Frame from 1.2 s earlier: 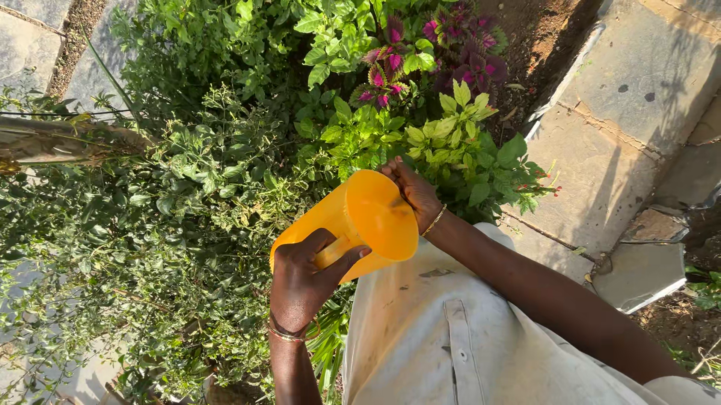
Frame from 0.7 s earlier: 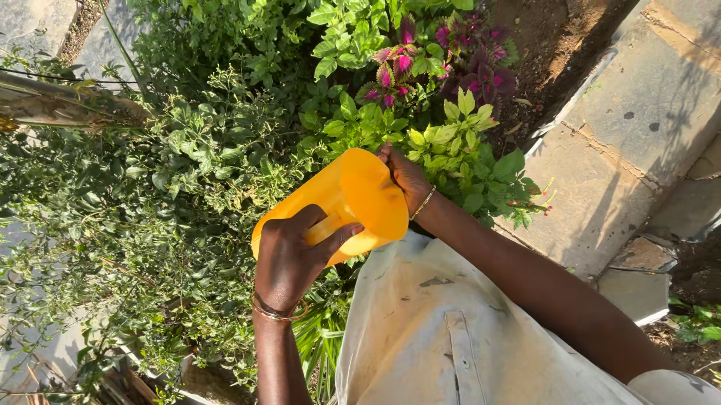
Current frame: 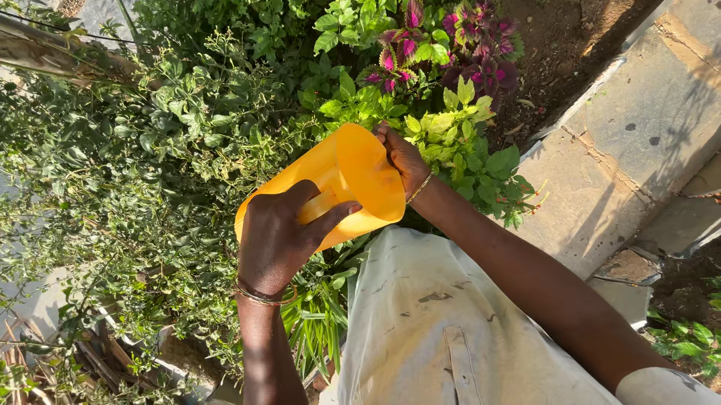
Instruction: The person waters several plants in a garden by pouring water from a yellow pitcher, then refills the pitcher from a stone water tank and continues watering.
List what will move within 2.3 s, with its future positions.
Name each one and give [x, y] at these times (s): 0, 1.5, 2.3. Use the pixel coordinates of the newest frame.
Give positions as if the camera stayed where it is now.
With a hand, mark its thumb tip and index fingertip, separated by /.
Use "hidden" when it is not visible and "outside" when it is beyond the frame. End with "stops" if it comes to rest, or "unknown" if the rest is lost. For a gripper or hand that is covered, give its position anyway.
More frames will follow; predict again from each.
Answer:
yellow plastic pitcher: [323, 188] [343, 183] [363, 194]
left hand: [355, 210]/[319, 207] [346, 195]/[315, 191] [371, 211]/[333, 201]
right hand: [382, 124]/[384, 132] [365, 129]/[368, 144] [381, 124]/[371, 135]

